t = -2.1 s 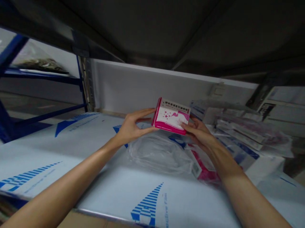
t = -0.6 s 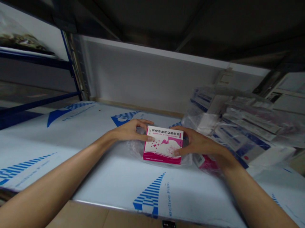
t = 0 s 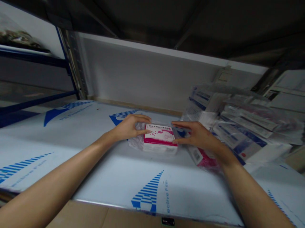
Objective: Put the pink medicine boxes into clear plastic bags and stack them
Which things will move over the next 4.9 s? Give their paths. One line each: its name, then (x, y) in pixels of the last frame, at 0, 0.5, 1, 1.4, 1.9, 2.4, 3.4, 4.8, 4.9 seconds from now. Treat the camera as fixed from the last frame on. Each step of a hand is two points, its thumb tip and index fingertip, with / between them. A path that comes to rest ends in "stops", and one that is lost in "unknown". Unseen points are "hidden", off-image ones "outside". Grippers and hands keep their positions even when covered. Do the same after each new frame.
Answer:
pink and white medicine box: (160, 137) (162, 139) (162, 139) (164, 139) (167, 141) stops
clear plastic bag: (153, 141) (154, 136) (159, 135) (161, 136) (160, 134) (164, 132) (168, 135) (163, 136) (163, 136)
left hand: (151, 132)/(153, 125) (148, 117)/(141, 127) (151, 122)/(146, 128) (157, 143)/(153, 135) (152, 122)/(137, 128) (153, 123)/(140, 130) (182, 121)/(173, 134) (170, 127)/(172, 120) (167, 126)/(171, 121)
right hand: (175, 140)/(170, 123) (183, 134)/(178, 134) (188, 128)/(184, 126) (183, 131)/(177, 124) (183, 122)/(183, 115) (198, 116)/(193, 113) (180, 122)/(180, 116) (172, 132)/(172, 131) (174, 130)/(176, 125)

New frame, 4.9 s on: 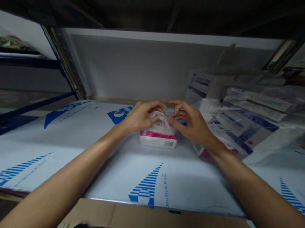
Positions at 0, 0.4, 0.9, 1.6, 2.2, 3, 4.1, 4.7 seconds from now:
pink and white medicine box: (158, 135) (158, 135) (158, 135) (167, 142) (159, 136) (204, 118) (218, 132) (218, 132)
clear plastic bag: (159, 129) (163, 133) (164, 131) (167, 138) (160, 134) (204, 116) (217, 129) (217, 129)
left hand: (163, 117)/(166, 112) (169, 125)/(175, 126) (171, 131)/(169, 132) (161, 166)/(160, 164) (156, 111)/(153, 121) (161, 123)/(159, 129) (151, 119)/(150, 124) (152, 124)/(153, 124)
right hand: (170, 121)/(171, 116) (170, 116)/(166, 109) (172, 112)/(176, 114) (172, 122)/(173, 124) (160, 148)/(154, 123) (199, 126)/(201, 106) (155, 131)/(156, 132) (161, 127)/(156, 121)

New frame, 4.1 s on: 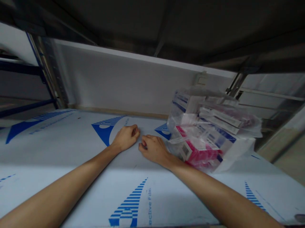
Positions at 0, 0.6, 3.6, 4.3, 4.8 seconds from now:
pink and white medicine box: (196, 143) (196, 143) (196, 143) (191, 142) (146, 145)
clear plastic bag: (195, 140) (195, 140) (195, 140) (190, 138) (147, 140)
left hand: (138, 131)/(137, 136) (139, 136)/(141, 136) (138, 139)/(140, 140) (138, 139)/(140, 140) (132, 132)/(132, 133)
right hand: (142, 144)/(143, 145) (147, 140)/(143, 134) unknown

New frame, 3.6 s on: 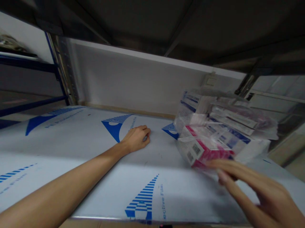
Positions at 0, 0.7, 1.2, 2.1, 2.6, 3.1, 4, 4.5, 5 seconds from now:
pink and white medicine box: (206, 143) (201, 142) (158, 142) (157, 142) (157, 143) (157, 143) (154, 138) (156, 138) (157, 139)
clear plastic bag: (205, 140) (200, 138) (159, 137) (157, 138) (156, 140) (154, 138) (149, 148) (151, 142) (151, 142)
left hand: (148, 137)/(148, 138) (147, 137)/(149, 137) (141, 130)/(140, 130) (148, 134)/(153, 132) (157, 137)/(151, 140) (141, 137)/(139, 142) (146, 146)/(148, 132) (150, 148)/(152, 126) (151, 151)/(157, 126)

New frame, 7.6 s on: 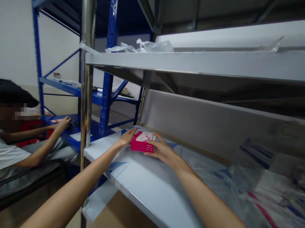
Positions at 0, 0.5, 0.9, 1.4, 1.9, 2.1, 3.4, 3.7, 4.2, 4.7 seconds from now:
pink and white medicine box: (143, 142) (132, 138) stops
clear plastic bag: (217, 188) (217, 188) (217, 188) (217, 188) (212, 189) (218, 193) (226, 184) (210, 172) (197, 159) (203, 169)
left hand: (138, 128)/(140, 131) (120, 134)/(124, 133) (121, 140)/(127, 134) (140, 153)/(148, 151) (201, 176)/(203, 177) (205, 179)/(207, 175) (197, 171)/(191, 170) (191, 159)/(186, 153) (184, 148)/(179, 144) (196, 165)/(195, 160)
right hand: (147, 140)/(152, 133) (127, 143)/(135, 136) (126, 142)/(134, 134) (187, 159)/(174, 151) (212, 181)/(206, 175) (217, 179)/(210, 177) (263, 165)/(266, 164) (246, 164)/(251, 164) (221, 168)/(218, 161) (212, 173)/(216, 172)

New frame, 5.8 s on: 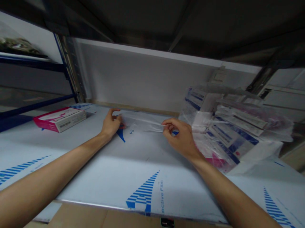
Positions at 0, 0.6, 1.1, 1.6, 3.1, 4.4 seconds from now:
clear plastic bag: (142, 125) (143, 136) (147, 147) (143, 145) (145, 132) (138, 126)
left hand: (123, 117)/(121, 110) (122, 116)/(126, 114) (138, 127)/(137, 117) (136, 124)/(133, 116) unknown
right hand: (165, 129)/(161, 128) (157, 144)/(156, 149) (157, 131)/(154, 122) (150, 145)/(152, 133) (151, 139)/(150, 135) (153, 137)/(150, 127)

